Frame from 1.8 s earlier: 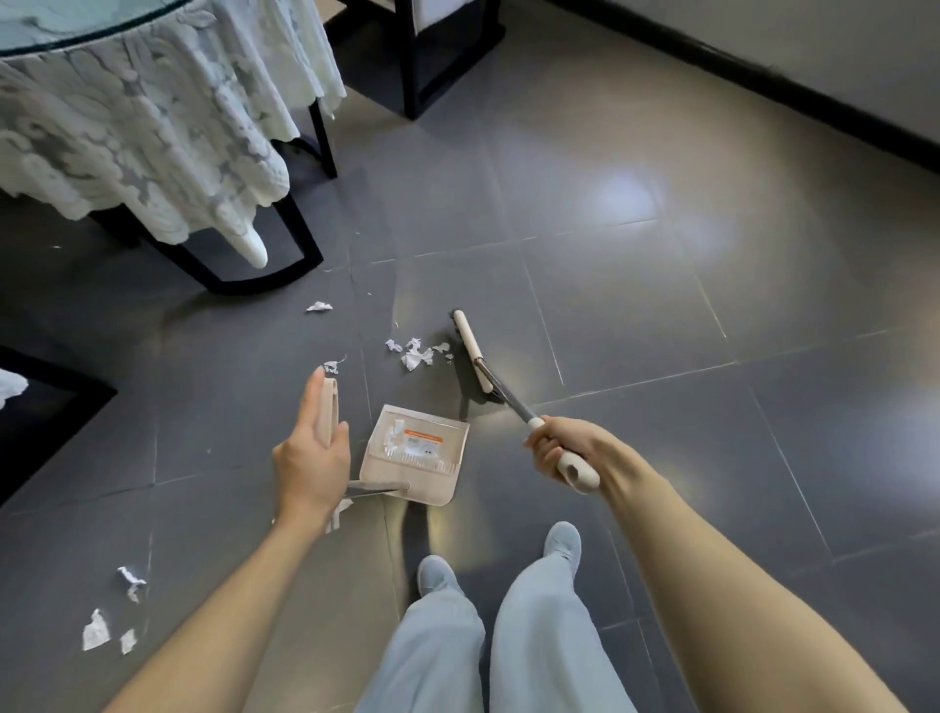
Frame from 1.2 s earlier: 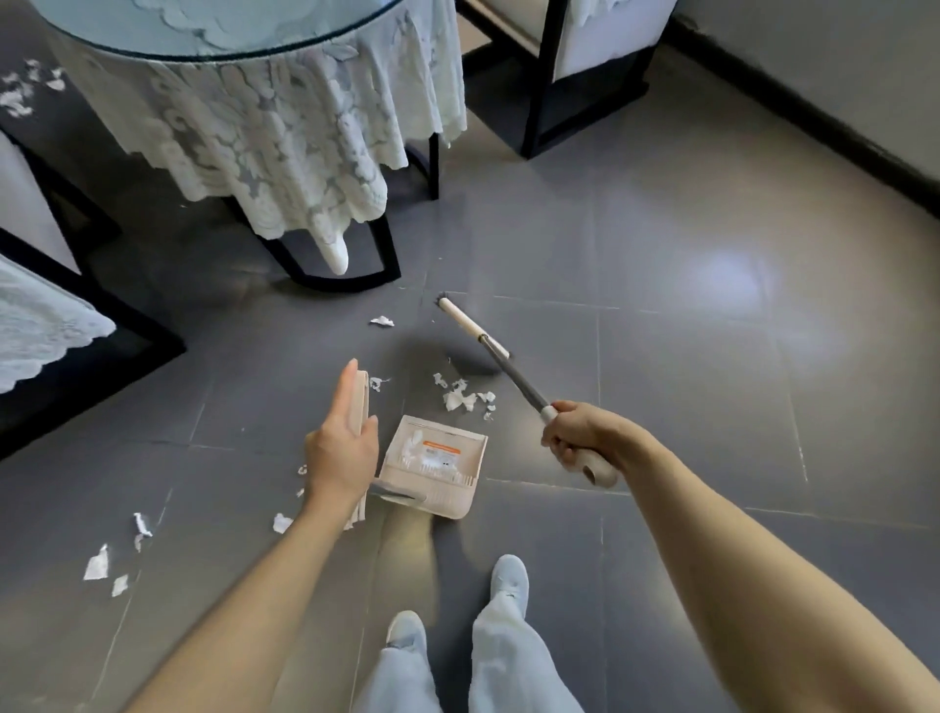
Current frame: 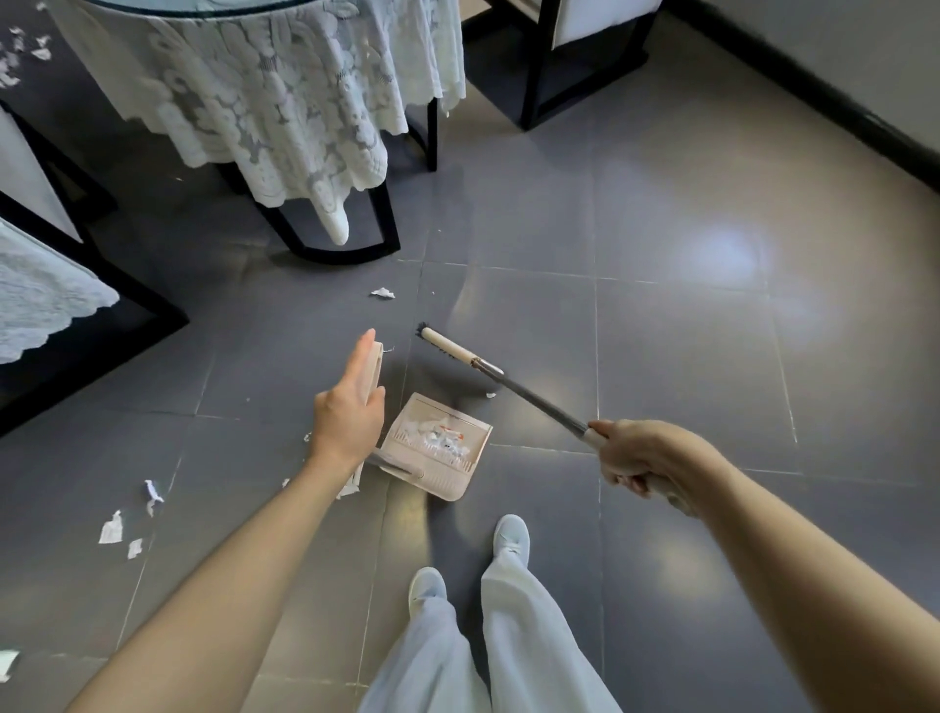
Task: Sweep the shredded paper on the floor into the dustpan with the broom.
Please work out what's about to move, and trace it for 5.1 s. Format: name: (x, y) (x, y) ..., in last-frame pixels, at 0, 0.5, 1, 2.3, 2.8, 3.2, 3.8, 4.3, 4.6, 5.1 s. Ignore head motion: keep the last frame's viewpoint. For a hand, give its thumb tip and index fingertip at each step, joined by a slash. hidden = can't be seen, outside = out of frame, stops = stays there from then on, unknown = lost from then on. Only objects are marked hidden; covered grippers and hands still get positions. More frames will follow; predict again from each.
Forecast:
broom with metal handle: (529, 397) (475, 395) (406, 234) (467, 122) (449, 242) (412, 324) (227, 561) (150, 604) (124, 604) (102, 706)
beige long-handled dustpan: (432, 448) (376, 443) (342, 335) (372, 181) (371, 232) (319, 366) outside outside outside outside
small pile of shredded white paper: (442, 440) (416, 423) (381, 381) (403, 296) (390, 342) (378, 384) (278, 530) (201, 587) (212, 572) (214, 580)
left hand: (375, 389)/(364, 329) (316, 393)/(293, 337) (255, 312)/(219, 266) (319, 153)/(307, 102) (343, 186)/(335, 135) (262, 326)/(239, 266) outside outside outside outside
right hand: (616, 466)/(584, 443) (563, 444)/(541, 437) (462, 269)/(454, 275) (504, 153)/(503, 163) (506, 263)/(494, 270) (484, 377)/(473, 360) (279, 622)/(265, 645) (186, 699)/(212, 665) (173, 700)/(191, 671) outside

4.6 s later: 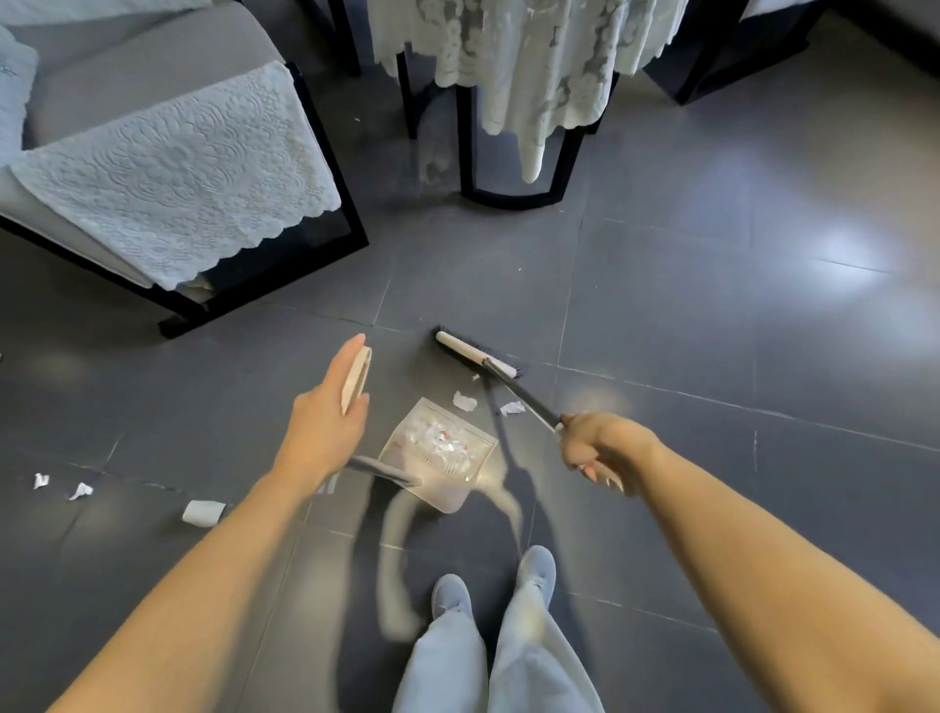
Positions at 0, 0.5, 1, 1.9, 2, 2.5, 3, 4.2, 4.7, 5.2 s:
broom with metal handle: (520, 393) (555, 447) (526, 468) (590, 179) (585, 171) (537, 237) (434, 301) (290, 429) (62, 487) outside
beige long-handled dustpan: (436, 456) (437, 476) (437, 465) (496, 238) (498, 226) (487, 245) (371, 385) (210, 488) (40, 653) outside
small pile of shredded white paper: (442, 442) (447, 463) (448, 454) (496, 227) (497, 215) (492, 235) (369, 370) hidden hidden hidden
curled rectangular white paper piece: (203, 513) (203, 513) (203, 513) (203, 513) (203, 513) (203, 513) (203, 513) (203, 513) (203, 513) outside
left hand: (362, 391)/(363, 334) (373, 393)/(377, 349) (408, 376)/(422, 338) (437, 202)/(433, 159) (444, 190)/(439, 147) (422, 197)/(413, 161) (296, 379)/(292, 331) (63, 533)/(15, 509) outside outside
right hand: (591, 462)/(572, 457) (661, 528)/(616, 483) (577, 549)/(562, 524) (639, 221)/(630, 227) (633, 211)/(622, 219) (607, 260)/(576, 265) (536, 330)/(499, 320) (371, 389)/(361, 403) (165, 421)/(143, 445) (38, 639)/(37, 641)

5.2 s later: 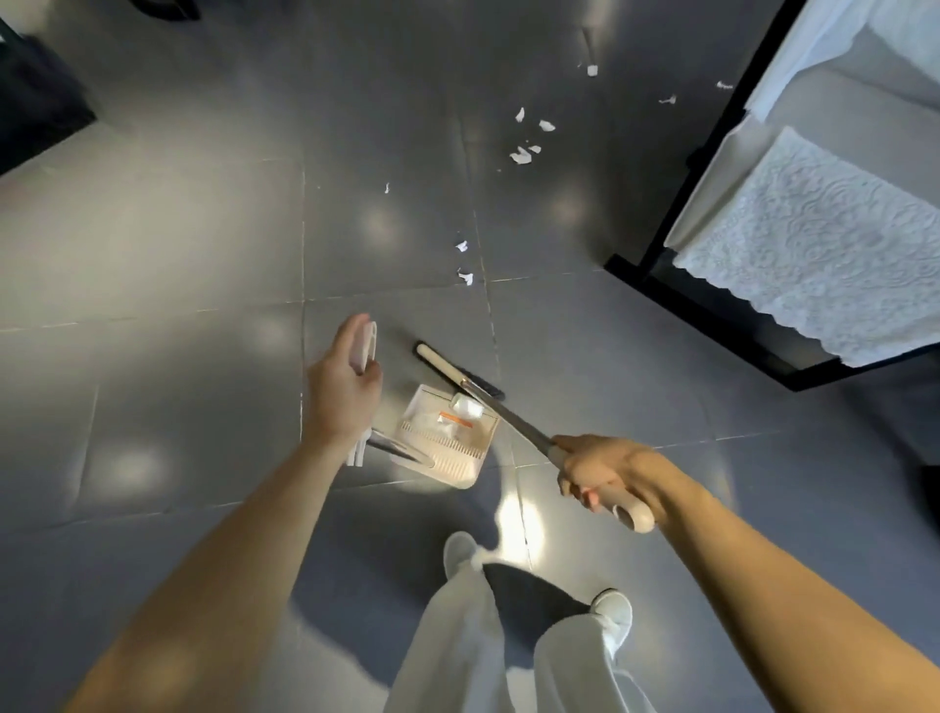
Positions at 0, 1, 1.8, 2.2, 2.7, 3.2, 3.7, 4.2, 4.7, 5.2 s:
broom with metal handle: (511, 419) (506, 148) (457, 44) (381, 0) outside outside outside outside outside outside
beige long-handled dustpan: (444, 438) (439, 200) (399, 90) (322, 48) (320, 9) outside outside outside outside outside
curled rectangular white paper piece: (467, 407) (452, 191) (404, 82) (327, 43) (326, 1) outside outside outside outside hidden
left hand: (365, 363)/(366, 320) (367, 145)/(368, 112) (315, 46)/outside outside outside outside outside outside outside outside
right hand: (565, 489)/(545, 472) (545, 178)/(540, 184) (516, 78)/(498, 71) (414, 32)/(413, 39) (400, 14)/(392, 13) outside outside outside outside outside

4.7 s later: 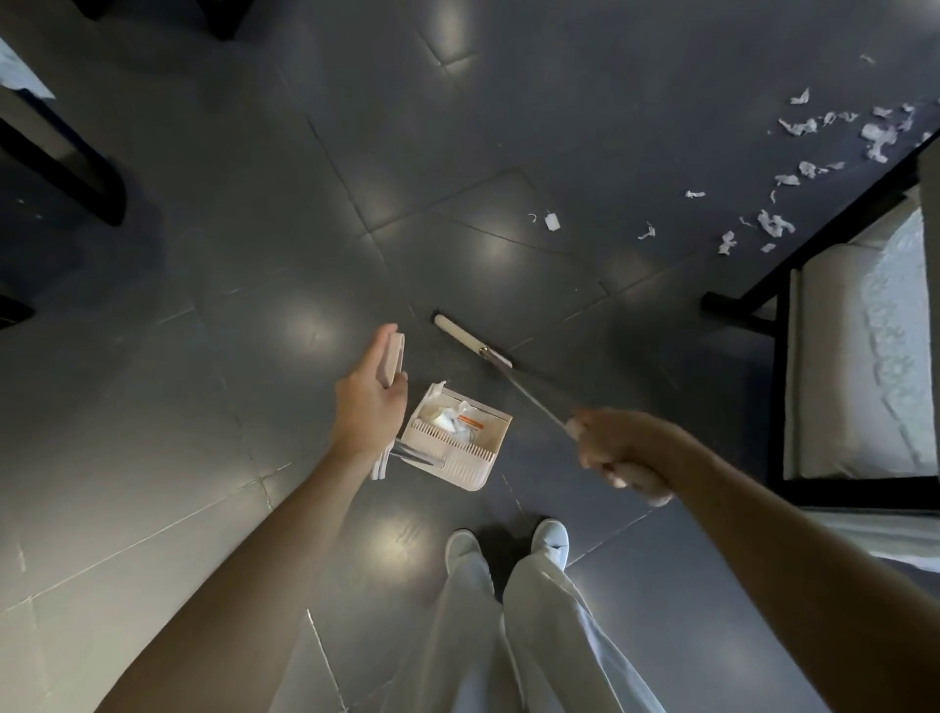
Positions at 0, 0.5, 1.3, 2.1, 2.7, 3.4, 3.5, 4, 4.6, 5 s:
broom with metal handle: (529, 397) (551, 296) (629, 71) (630, 72) (600, 111) (813, 44) (827, 53) (779, 70) (709, 25) outside
beige long-handled dustpan: (452, 438) (488, 313) (541, 84) (546, 58) (572, 76) (708, 26) (721, 20) (699, 18) (656, 13) outside
left hand: (398, 374)/(396, 331) (433, 252)/(434, 208) (508, 15)/outside outside (601, 28)/outside outside outside outside outside outside
right hand: (587, 461)/(574, 448) (621, 340)/(596, 331) (650, 102)/(643, 116) (635, 105)/(631, 111) (597, 138)/(601, 138) (804, 82)/(793, 91) (817, 87)/(809, 98) (781, 97)/(767, 109) (717, 55)/(706, 55) (701, 20)/(694, 10)

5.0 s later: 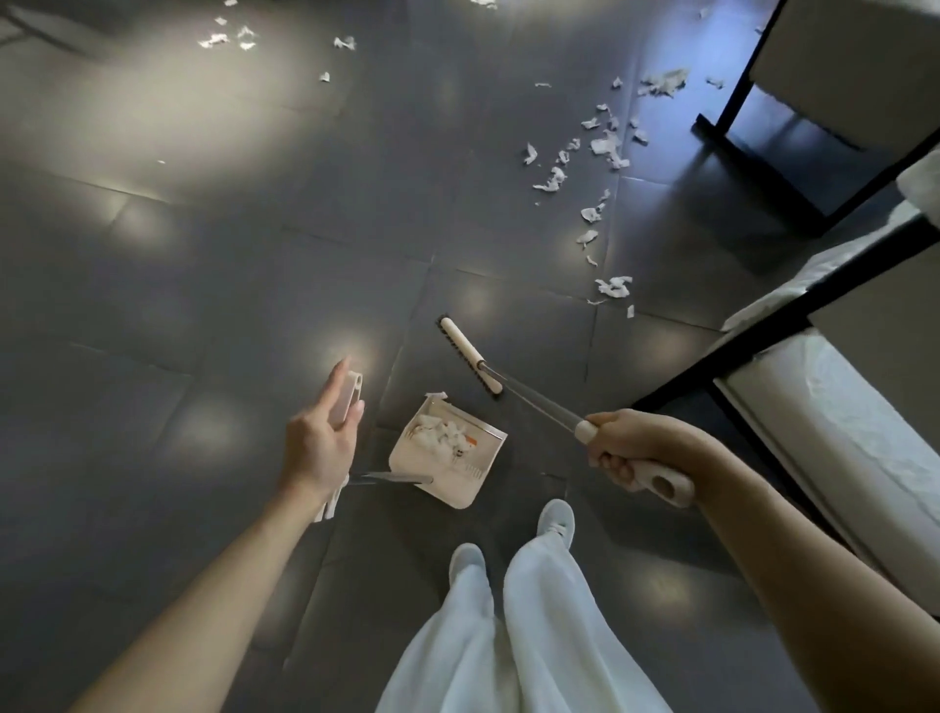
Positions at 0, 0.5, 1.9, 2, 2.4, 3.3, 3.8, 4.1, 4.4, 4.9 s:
broom with metal handle: (535, 400) (464, 428) (667, 153) (678, 127) (697, 70) (700, 83) (721, 129) (684, 129) (656, 90) (573, 83)
beige long-handled dustpan: (445, 453) (392, 445) (613, 155) (612, 145) (612, 107) (639, 92) (644, 118) (634, 125) (599, 116) (531, 117)
left hand: (357, 401)/(340, 356) (307, 372)/(290, 333) (596, 94)/(600, 62) (591, 88)/(593, 55) (579, 67)/(573, 39) (613, 42)/(607, 14) (632, 76)/(639, 43) (632, 76)/(640, 44) (577, 73)/(575, 41) (488, 82)/(476, 54)
right hand: (598, 456)/(580, 449) (538, 463)/(515, 457) (703, 188)/(682, 188) (717, 166)/(698, 159) (729, 104)/(713, 109) (757, 95)/(731, 108) (746, 158)/(731, 166) (719, 158)/(698, 156) (700, 115)/(675, 123) (605, 110)/(596, 123)

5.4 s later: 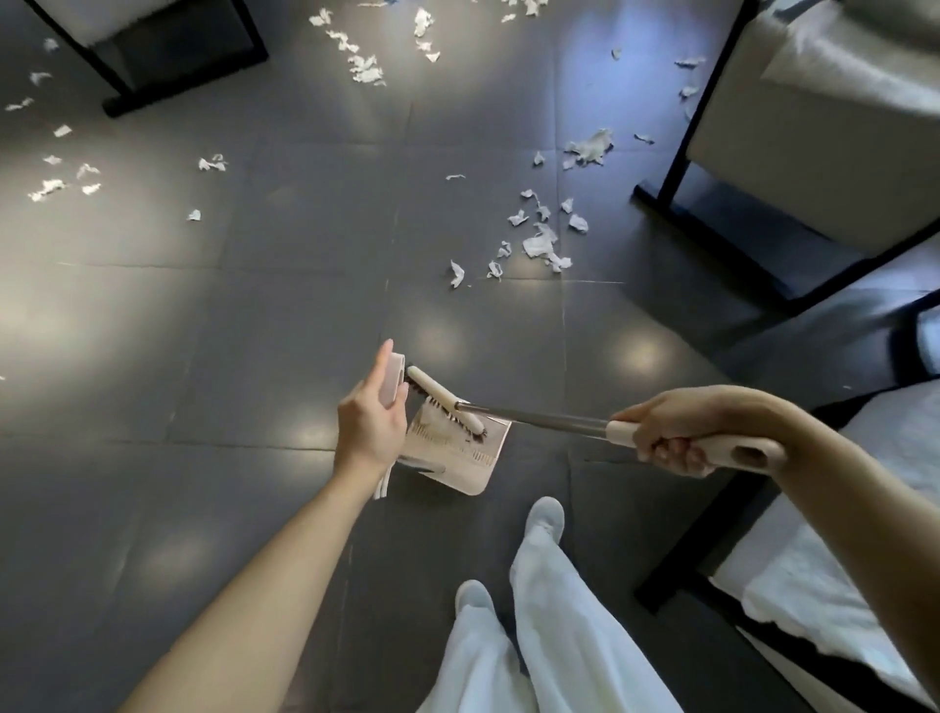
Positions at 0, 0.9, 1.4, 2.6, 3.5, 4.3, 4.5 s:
broom with metal handle: (540, 420) (877, 218) outside (687, 139) (549, 74) (459, 111) (423, 128)
beige long-handled dustpan: (452, 445) (724, 183) (855, 154) (658, 100) (449, 73) (351, 128) (356, 123)
left hand: (399, 385)/(383, 341) (716, 129)/(738, 90) (851, 102)/(882, 70) (664, 62)/(692, 36) (390, 44)/outside (326, 82)/(328, 51) (349, 60)/(351, 30)
right hand: (640, 450)/(612, 446) (902, 279)/(889, 260) outside (673, 172)/(667, 167) (564, 116)/(561, 104) (479, 145)/(470, 143) (436, 154)/(433, 166)

